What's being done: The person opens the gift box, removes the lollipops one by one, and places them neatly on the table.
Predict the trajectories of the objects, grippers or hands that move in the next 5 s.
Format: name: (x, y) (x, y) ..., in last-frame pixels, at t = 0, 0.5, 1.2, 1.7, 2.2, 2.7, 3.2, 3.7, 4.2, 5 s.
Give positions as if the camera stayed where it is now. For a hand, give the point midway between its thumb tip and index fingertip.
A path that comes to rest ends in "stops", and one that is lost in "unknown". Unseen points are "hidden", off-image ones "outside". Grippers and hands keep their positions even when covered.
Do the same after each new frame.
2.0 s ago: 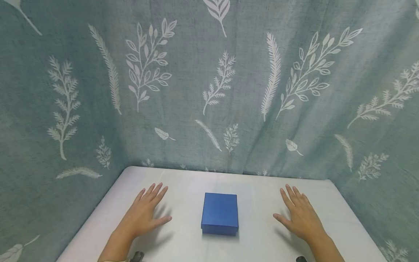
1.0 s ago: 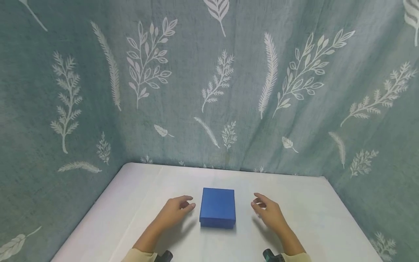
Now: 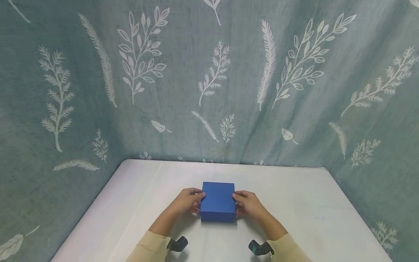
blue gift box lid: (218, 199) (218, 196) (221, 190) (221, 183) (215, 183) (209, 187) (190, 191) (169, 201) (157, 211) (146, 217)
left hand: (199, 192) (199, 190) (201, 184) (199, 176) (191, 177) (187, 183) (168, 188) (147, 194) (138, 204) (126, 210)
right hand: (227, 193) (228, 192) (232, 184) (232, 178) (228, 183) (222, 188) (203, 192) (181, 205) (167, 215) (155, 221)

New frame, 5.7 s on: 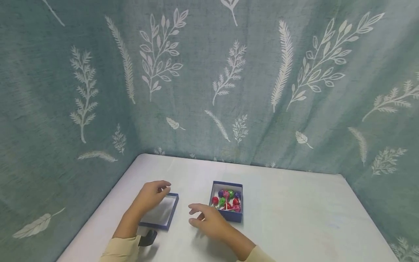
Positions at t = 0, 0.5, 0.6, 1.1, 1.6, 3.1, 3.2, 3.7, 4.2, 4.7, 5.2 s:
pink lollipop: (226, 195) (226, 195) (226, 195) (226, 195) hidden (221, 191) (222, 190) (225, 186) (242, 179) (259, 188) (263, 192)
left hand: (165, 187) (200, 191) (204, 192) (209, 197) stops
right hand: (183, 212) (208, 195) (212, 192) (222, 187) (218, 188) (216, 191) (216, 190) (219, 186) (236, 180) (253, 186) (257, 191)

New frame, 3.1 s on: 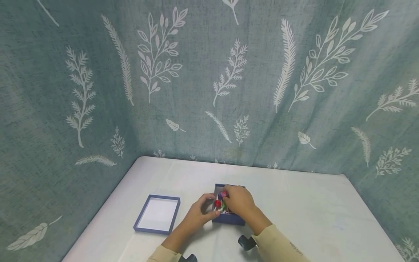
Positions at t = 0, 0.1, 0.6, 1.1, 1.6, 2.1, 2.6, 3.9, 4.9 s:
pink lollipop: (224, 194) (224, 193) (228, 189) (245, 182) (263, 190) (266, 194) (266, 195) hidden (270, 196)
right hand: (218, 194) (219, 193) (221, 189) (239, 182) (256, 189) (260, 193) (260, 193) (250, 189) (218, 193)

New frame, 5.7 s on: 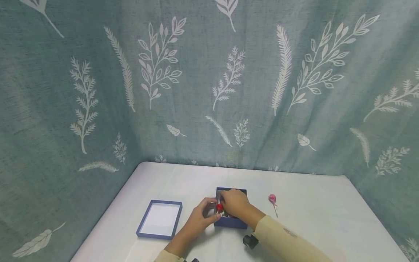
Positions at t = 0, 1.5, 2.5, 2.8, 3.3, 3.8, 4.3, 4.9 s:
purple lollipop: (222, 199) (238, 183) (274, 186) (282, 189) (287, 194) (285, 197) (285, 198) hidden
right hand: (216, 198) (232, 183) (267, 185) (275, 188) (281, 194) (278, 196) (279, 196) (267, 191)

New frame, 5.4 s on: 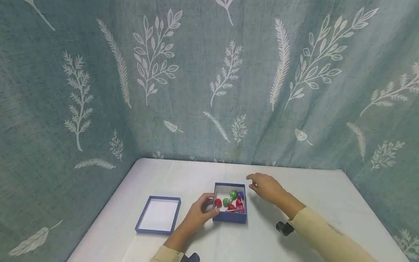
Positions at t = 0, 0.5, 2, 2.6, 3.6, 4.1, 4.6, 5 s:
red lollipop: (218, 203) (218, 203) (219, 201) (227, 186) (264, 180) (276, 181) (290, 186) (293, 190)
right hand: (242, 182) (223, 186) (214, 203) (221, 187) (256, 180) (268, 178) (282, 184) (285, 188)

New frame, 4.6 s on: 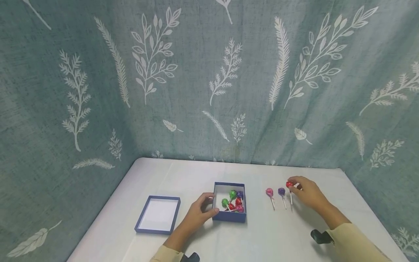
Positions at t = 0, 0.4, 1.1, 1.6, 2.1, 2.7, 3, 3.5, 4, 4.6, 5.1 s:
red lollipop: (289, 185) (292, 190) (292, 192) (291, 192) (291, 192) (292, 193) (292, 193) (292, 193) (292, 193) (292, 193) hidden
green lollipop: (225, 203) (225, 203) (225, 203) (225, 203) (225, 203) (225, 203) (225, 203) (225, 203) (230, 194) (235, 183) (260, 184)
right hand: (282, 184) (284, 187) (284, 191) (284, 191) (279, 188) (243, 189) (227, 193) (217, 199) (214, 201) (225, 184) (251, 182)

